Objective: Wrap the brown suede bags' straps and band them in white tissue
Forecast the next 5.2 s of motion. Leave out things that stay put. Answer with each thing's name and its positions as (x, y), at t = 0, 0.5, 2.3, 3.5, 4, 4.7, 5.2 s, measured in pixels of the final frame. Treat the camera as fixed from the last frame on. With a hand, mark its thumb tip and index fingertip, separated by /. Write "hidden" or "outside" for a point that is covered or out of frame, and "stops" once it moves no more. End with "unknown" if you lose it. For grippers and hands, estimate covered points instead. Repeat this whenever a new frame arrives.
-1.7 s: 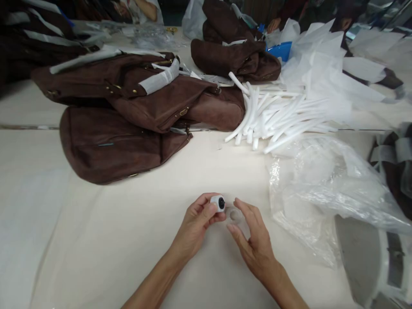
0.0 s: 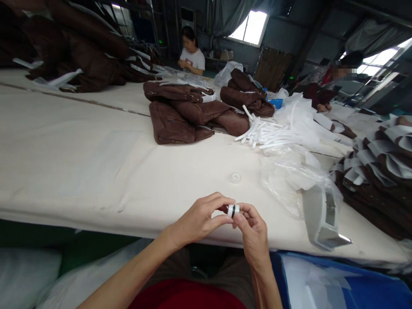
black plastic tape dispenser spindle: (233, 210) (223, 210) (215, 226) (286, 244) (267, 255) (242, 270) (239, 262)
pair of empty white tape cores: (233, 210) (224, 211) (216, 212) hidden hidden hidden hidden
left hand: (232, 220)/(240, 208) (220, 211)/(221, 214) (215, 215)/(218, 221) unknown
right hand: (235, 213)/(234, 210) (226, 220)/(228, 208) (224, 218)/(224, 216) (286, 243)/(274, 236) unknown

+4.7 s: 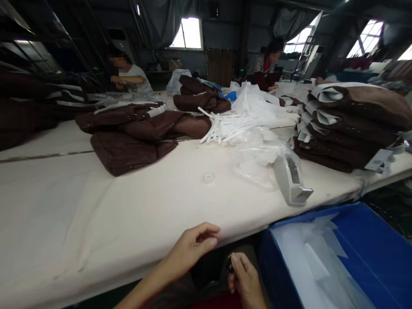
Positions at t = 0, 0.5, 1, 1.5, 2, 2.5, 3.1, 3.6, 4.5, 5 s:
black plastic tape dispenser spindle: (231, 265) (226, 260) (239, 217) (226, 194) (214, 186) stops
small roll of clear tape: (209, 178) (210, 177) (216, 196) (209, 205) (194, 206) (205, 214) (200, 220) (200, 223) (196, 226) (199, 228)
left hand: (217, 241)/(220, 234) (213, 174)/(211, 170) (216, 203)/(214, 187) (207, 216)/(203, 195) (190, 219)/(180, 199) (199, 229)/(194, 203) (192, 235)/(190, 206) (179, 226)/(193, 217) (178, 224)/(191, 210) (182, 225)/(193, 214)
right hand: (233, 257)/(230, 269) (227, 260)/(227, 257) (239, 222)/(241, 213) (224, 198)/(225, 191) (212, 189)/(213, 184) (202, 213)/(200, 215) (195, 228)/(198, 224) (199, 226)/(197, 218) (188, 235)/(183, 234) (192, 233)/(188, 237)

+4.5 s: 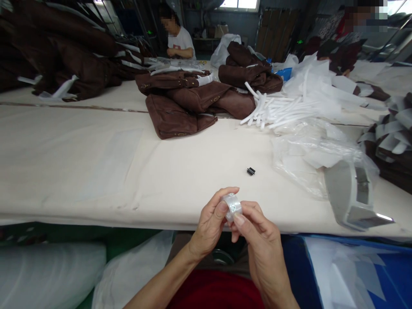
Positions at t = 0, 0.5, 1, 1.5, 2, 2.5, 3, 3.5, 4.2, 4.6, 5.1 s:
small roll of clear tape: (232, 207) (235, 209) (230, 209) (231, 212) (227, 213) (218, 232) (207, 250) (207, 244) (211, 227) (212, 235) (218, 246)
left hand: (224, 202)/(235, 191) (227, 205)/(237, 196) (218, 188)/(232, 207) (219, 192)/(232, 210) (218, 194)/(229, 213) (208, 208)/(221, 228) (190, 229)/(211, 242) (191, 224)/(210, 239) (199, 209)/(213, 225) (200, 216)/(214, 234) (206, 228)/(221, 246)
right hand: (236, 218)/(229, 214) (239, 217)/(234, 218) (231, 220)/(228, 219) (231, 221)/(229, 223) (229, 226)/(224, 226) (220, 248)/(216, 242) (209, 267)/(205, 268) (209, 261)/(205, 258) (212, 237)/(209, 239) (213, 248)/(210, 248) (219, 259)/(216, 260)

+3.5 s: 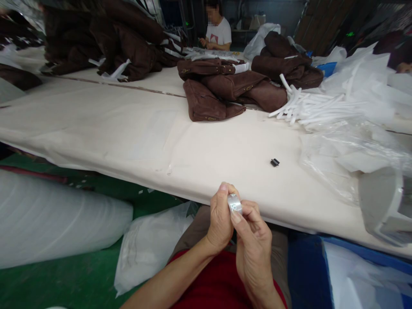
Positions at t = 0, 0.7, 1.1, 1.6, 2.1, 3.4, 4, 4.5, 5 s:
small roll of clear tape: (234, 204) (236, 196) (237, 202) (241, 212) stops
left hand: (223, 185)/(236, 202) (226, 179)/(237, 195) (228, 185)/(238, 202) (231, 195)/(243, 213) (229, 193)/(239, 211) (234, 192)/(241, 212) (236, 192)/(241, 211) stops
right hand: (236, 217)/(232, 215) (236, 203)/(234, 204) (237, 212)/(234, 212) (242, 221)/(239, 222) (238, 221)/(235, 220) (241, 220)/(238, 220) (242, 218)/(237, 218) (244, 216)/(239, 221) (244, 215)/(239, 222)

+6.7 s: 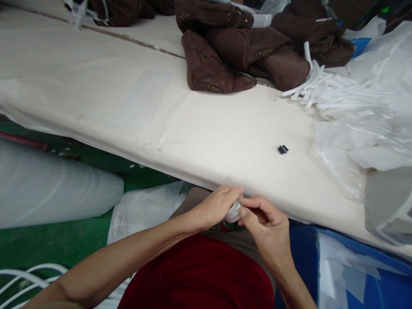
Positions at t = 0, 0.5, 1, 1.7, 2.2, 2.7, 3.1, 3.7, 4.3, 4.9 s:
small roll of clear tape: (232, 211) (232, 211) (233, 216) (229, 226) (230, 227) (226, 226) (227, 227) (226, 226) (225, 227) (227, 224)
right hand: (241, 211)/(238, 209) (240, 212)/(237, 210) (242, 210)/(242, 219) (240, 230)/(247, 220) (245, 229)/(245, 223) (235, 226)/(242, 223) (237, 227)/(241, 226) stops

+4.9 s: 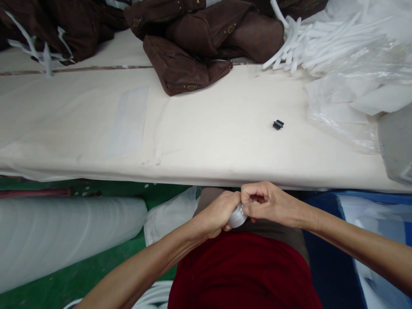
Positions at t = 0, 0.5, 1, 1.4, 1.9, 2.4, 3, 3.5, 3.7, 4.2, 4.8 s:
small roll of clear tape: (238, 215) (240, 204) (243, 188) (243, 190) (245, 199) (249, 200) (239, 194) (234, 187) (234, 184) (240, 183) (250, 190)
left hand: (248, 201)/(247, 216) (248, 192)/(244, 203) (228, 163)/(243, 185) (226, 165)/(242, 189) (229, 174)/(247, 198) (235, 177)/(251, 200) (226, 171)/(241, 193) (223, 167)/(236, 188) (224, 165)/(236, 184) (230, 165)/(242, 184) (238, 171)/(251, 190)
right hand: (246, 214)/(252, 214) (247, 203)/(254, 204) (249, 201)/(250, 194) (250, 204)/(243, 198) (250, 212)/(246, 216) (253, 209)/(251, 217) (242, 207)/(240, 209) (236, 199)/(235, 199) (236, 195)/(234, 194) (242, 191)/(241, 195) (254, 197)/(250, 203)

